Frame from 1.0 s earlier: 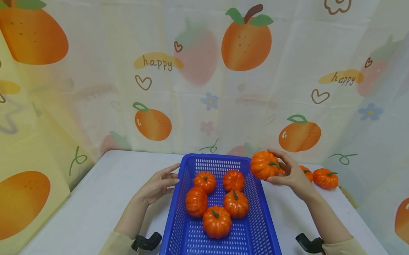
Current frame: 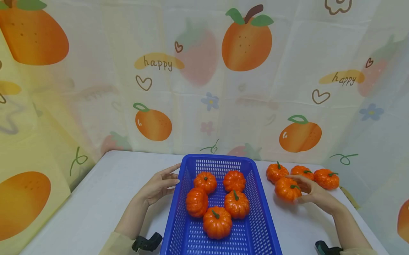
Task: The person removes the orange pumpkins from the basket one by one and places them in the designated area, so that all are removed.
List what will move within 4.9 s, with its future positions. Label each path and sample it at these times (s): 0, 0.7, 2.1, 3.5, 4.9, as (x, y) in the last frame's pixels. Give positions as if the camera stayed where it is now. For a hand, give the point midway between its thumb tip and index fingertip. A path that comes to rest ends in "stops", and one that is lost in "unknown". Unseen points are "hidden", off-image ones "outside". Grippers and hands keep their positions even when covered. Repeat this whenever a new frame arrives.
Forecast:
small orange pumpkin: (287, 190) (286, 200) stops
small orange pumpkin: (217, 222) (217, 222) (217, 222) (217, 222) (215, 234)
right hand: (285, 187) (284, 195) (287, 179) (233, 196) (212, 230)

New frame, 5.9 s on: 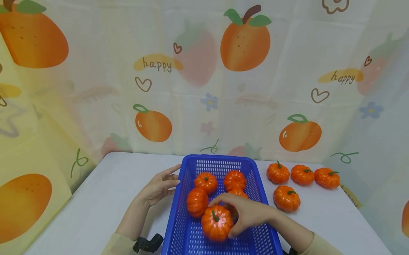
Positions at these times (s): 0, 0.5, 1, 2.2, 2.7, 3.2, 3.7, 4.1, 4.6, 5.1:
small orange pumpkin: (217, 223) (226, 206) (253, 184) (319, 184) (317, 196) (314, 198) stops
right hand: (215, 220) (224, 201) (253, 182) (317, 183) (313, 193) (310, 195) (310, 194) (311, 193) (324, 179) (309, 167)

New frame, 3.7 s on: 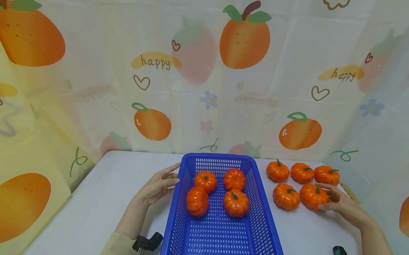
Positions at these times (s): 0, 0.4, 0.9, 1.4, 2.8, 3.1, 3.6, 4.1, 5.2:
small orange pumpkin: (236, 203) (236, 203) (236, 203) (236, 203) (236, 203) (235, 210) (233, 215) (231, 215) (226, 194)
right hand: (310, 193) (311, 192) (323, 177) (309, 165) (228, 189) (226, 196) (226, 213) (225, 212) (222, 188)

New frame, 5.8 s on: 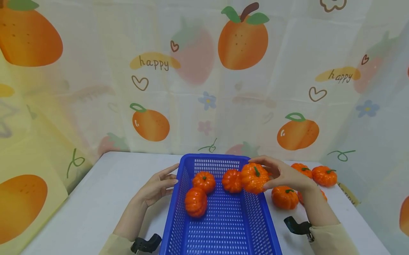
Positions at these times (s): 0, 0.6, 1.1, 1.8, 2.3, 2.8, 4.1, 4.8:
small orange pumpkin: (254, 178) (309, 165) (328, 181) (345, 195) (341, 197) (340, 197) stops
right hand: (252, 173) (308, 162) unknown

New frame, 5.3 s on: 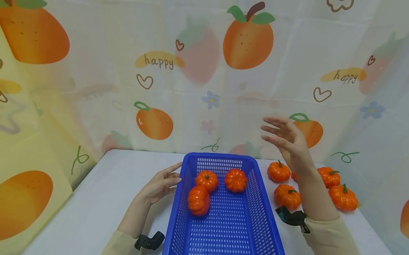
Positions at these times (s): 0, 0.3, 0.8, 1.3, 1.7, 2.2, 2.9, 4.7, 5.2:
small orange pumpkin: (198, 201) (198, 201) (198, 201) (199, 202) (206, 208) (209, 201) (221, 171) hidden (304, 233)
right hand: (265, 127) (224, 145) (194, 172) (192, 194) (197, 204) (200, 198) (217, 168) unknown

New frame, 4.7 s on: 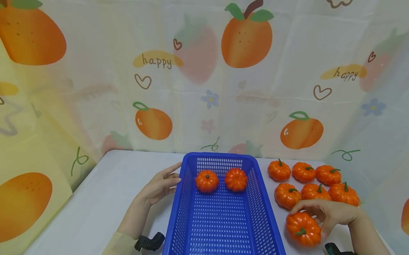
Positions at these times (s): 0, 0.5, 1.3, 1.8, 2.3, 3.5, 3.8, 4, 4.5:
small orange pumpkin: (236, 180) (236, 180) (236, 180) (236, 180) (236, 180) (236, 180) (232, 183) (230, 185) (231, 186)

